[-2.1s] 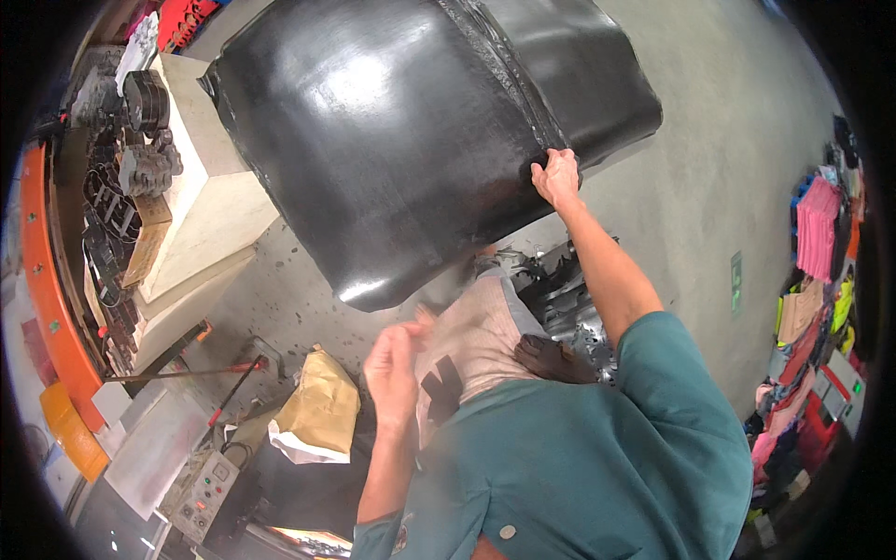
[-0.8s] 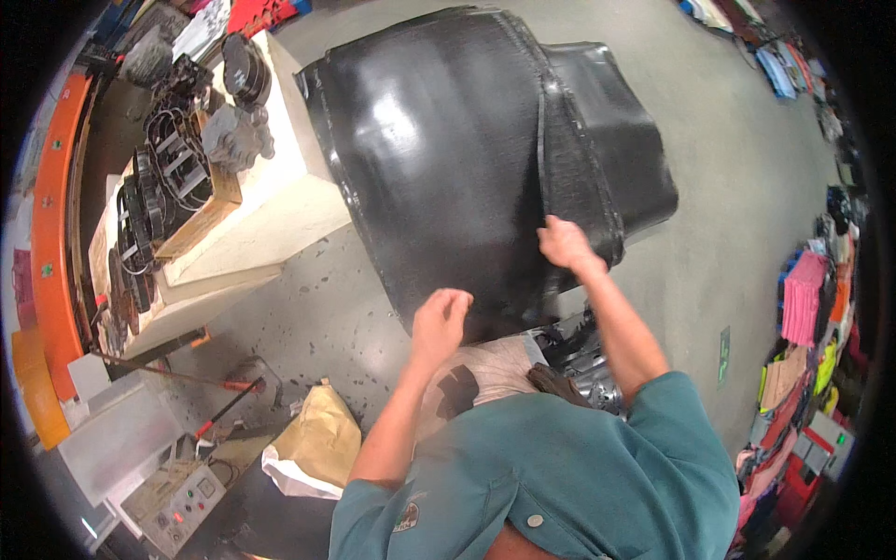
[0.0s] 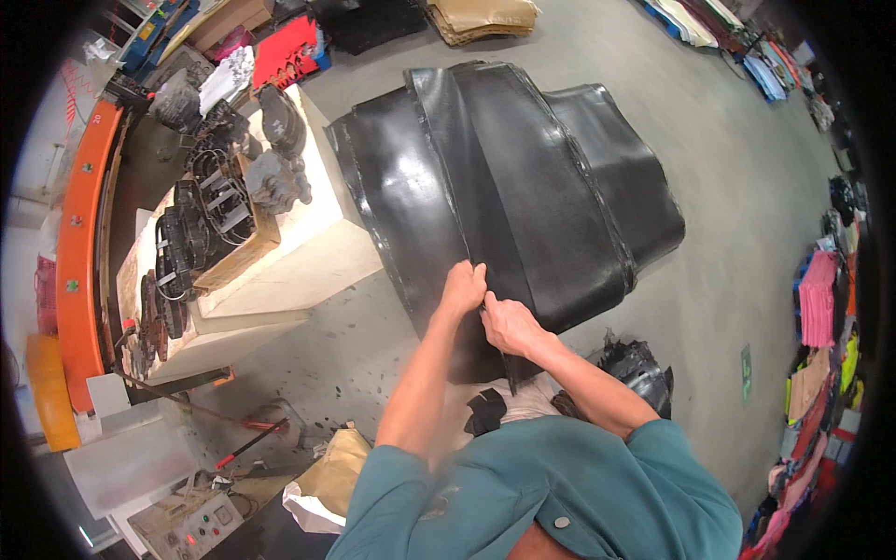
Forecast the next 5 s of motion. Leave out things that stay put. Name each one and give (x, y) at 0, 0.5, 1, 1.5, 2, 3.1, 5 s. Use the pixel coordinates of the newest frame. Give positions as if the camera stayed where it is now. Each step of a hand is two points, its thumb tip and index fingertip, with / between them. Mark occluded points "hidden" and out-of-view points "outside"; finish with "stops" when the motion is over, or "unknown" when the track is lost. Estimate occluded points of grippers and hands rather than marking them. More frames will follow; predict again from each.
black rubber sheet: (462, 203) (417, 205) (484, 262) (554, 320) (463, 504) (471, 543) outside
left hand: (483, 264)/(473, 275) (492, 287)/(481, 304) (596, 313)/(567, 342) (582, 454)/(586, 445) outside outside outside
right hand: (485, 315)/(493, 309) (503, 352)/(514, 347) (595, 394)/(602, 381) (600, 207)/(592, 210) (606, 279)/(583, 272) (452, 403)/(457, 395) outside

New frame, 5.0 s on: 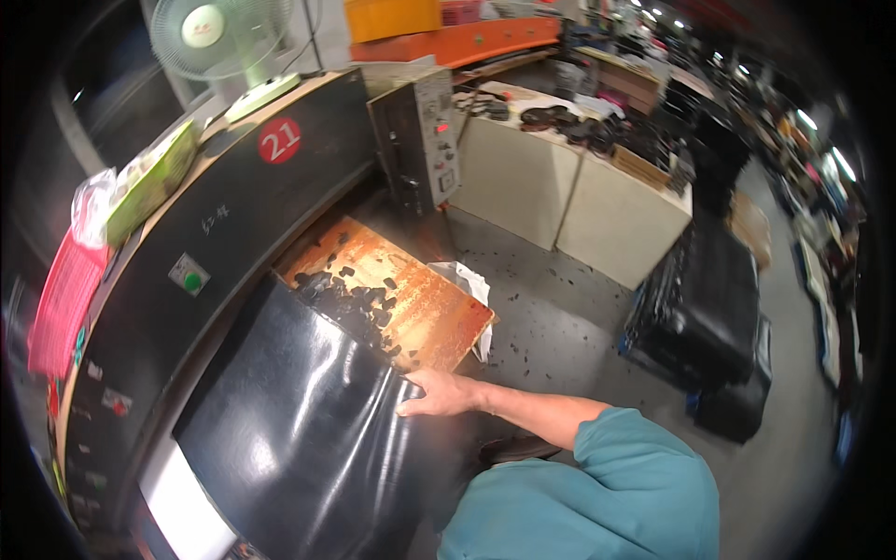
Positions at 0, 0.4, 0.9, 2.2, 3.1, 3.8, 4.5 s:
black rubber sheet: (301, 434) (271, 463) (245, 470) (238, 403) (224, 422) (212, 423) (198, 423)
orange cutting die: (324, 340) (324, 340) (324, 340) (310, 337) (300, 325) (307, 327) (297, 327)
left hand: outside outside (253, 512)/(233, 497) (255, 425)/(241, 406) (244, 430)/(230, 411) stops
right hand: (401, 409)/(403, 399) (368, 432)/(366, 416) (346, 430)/(354, 405) (324, 375)/(329, 336) (315, 350)/(318, 334) (332, 373)/(323, 317) (343, 298)/(288, 334)

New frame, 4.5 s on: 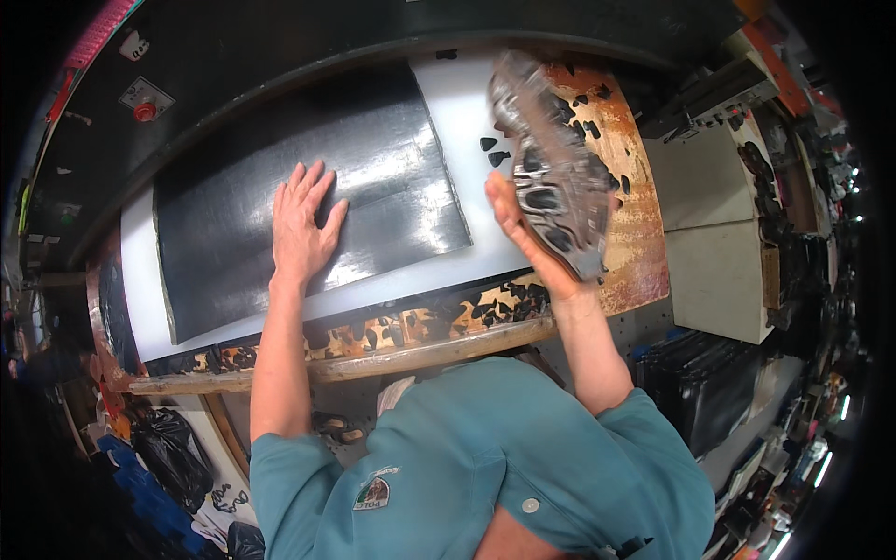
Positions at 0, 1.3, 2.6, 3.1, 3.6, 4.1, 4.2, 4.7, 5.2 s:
black rubber sheet: (308, 196) (308, 196) (308, 196) (308, 196) (308, 196) (299, 193) (308, 193) (350, 189) (332, 198)
orange cutting die: (550, 165) (407, 192) (407, 192) (407, 192) (407, 192) (393, 179) (403, 180) (461, 168) (472, 157)
left hand: (340, 204)/(330, 173) (312, 195)/(313, 177) (312, 200)/(315, 181) (312, 197)/(314, 181) (314, 197)/(312, 177) (332, 197)/(313, 166) (341, 202)/(323, 169) (396, 195)/(378, 159) (300, 247)/(274, 213)
right hand: (626, 192)/(519, 156) (478, 189)/(464, 175) (453, 76)/(466, 71) (513, 213)/(520, 169) (446, 212)/(478, 146) (404, 246)/(419, 173) (415, 247)/(430, 176) (465, 246)/(487, 173) (470, 234)/(485, 161)

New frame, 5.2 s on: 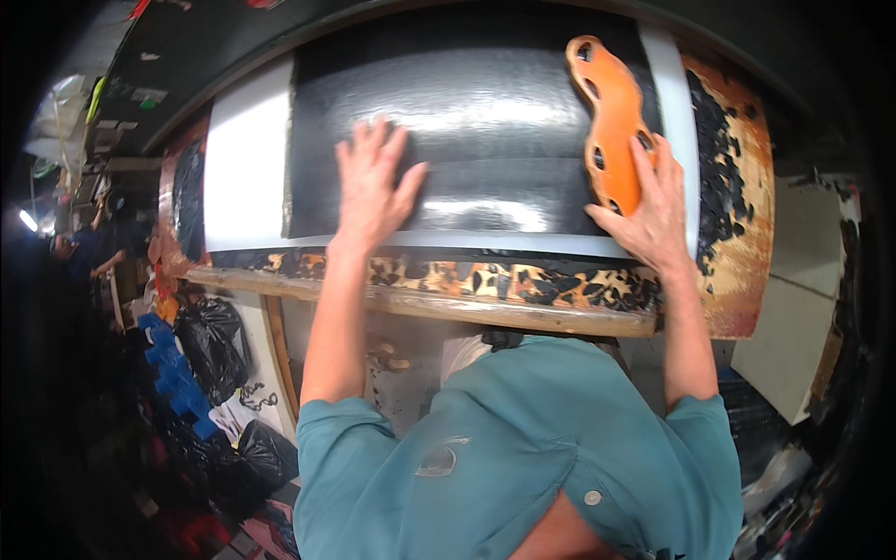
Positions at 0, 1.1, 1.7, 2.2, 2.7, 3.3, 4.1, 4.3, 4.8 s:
black rubber sheet: (469, 126) (442, 114) (469, 124) stops
orange cutting die: (616, 129) (342, 115) (336, 112) (336, 138) stops
sliding press table with white cutting board: (420, 161) (420, 161) (420, 161) (397, 165) (397, 194) (399, 178) (380, 175) (309, 164) (309, 164)
left hand: (420, 168)/(398, 126) (323, 198)/(300, 165) (324, 199)/(306, 165) (351, 273)/(347, 274) (362, 255)/(351, 271) (367, 247)/(359, 258) (377, 279)/(375, 275) (239, 240)/(229, 232) (202, 228)/(197, 238)
right hand: (601, 207)/(635, 138) (339, 187)/(353, 126) (327, 175)/(342, 121) (408, 195)/(420, 155) (702, 132)/(681, 132) (545, 251)/(553, 254) (518, 219)/(516, 228) (316, 202)/(321, 205) (215, 234)/(209, 214)

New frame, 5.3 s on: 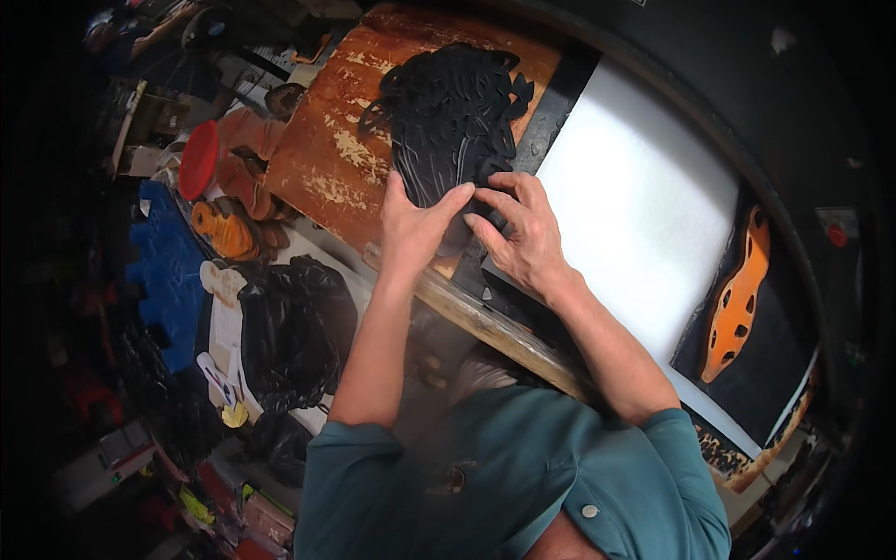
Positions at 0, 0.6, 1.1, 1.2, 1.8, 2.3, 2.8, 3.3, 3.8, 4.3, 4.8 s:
stack of black cut rubber pieces: (448, 129) (424, 164) (435, 206) (470, 218) (432, 190) (348, 35) (439, 109) (444, 112) (437, 99) (359, 129) (359, 129)
left hand: (464, 186)/(405, 173) (388, 175)/(396, 162) (419, 209)/(413, 184) (463, 231)/(442, 206) (413, 229)/(444, 202) (336, 47)/(356, 15) (401, 158)/(365, 119) (433, 193)/(406, 133) (429, 181)/(395, 120) outside unknown
right hand: (473, 220)/(481, 190) (520, 208)/(521, 173) (510, 277)/(489, 205) (496, 273)/(489, 217) (478, 224)/(492, 195) (420, 100)/(457, 51) (404, 197)/(408, 183) (514, 54)/(504, 3) outside (753, 190)/(754, 137) unknown

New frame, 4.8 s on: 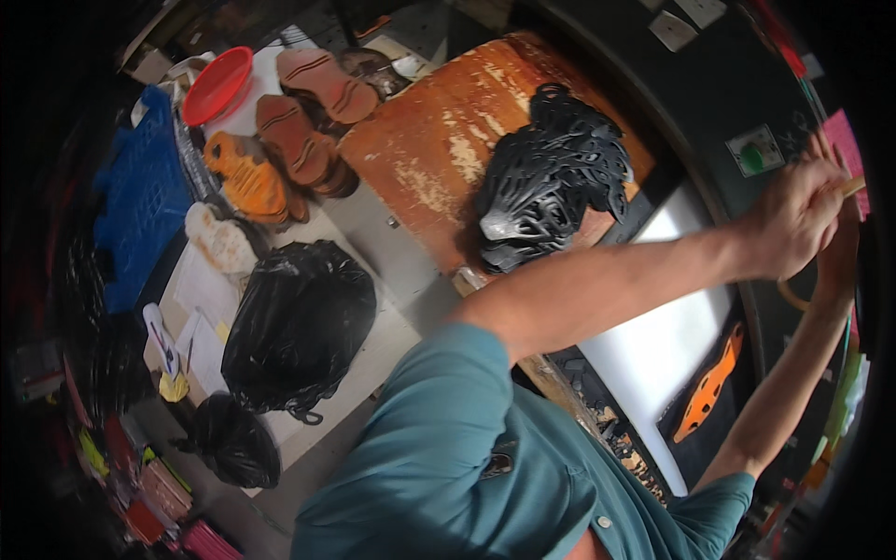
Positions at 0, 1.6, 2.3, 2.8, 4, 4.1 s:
green spray nozzle with hose: hidden (662, 323) (653, 308) (678, 287) (675, 307) (654, 322)
left hand: (829, 188)/(837, 214) (513, 169)/(493, 122) (490, 130)/(471, 116) (522, 169)/(488, 126) (499, 174)/(485, 109) (504, 188)/(477, 121)

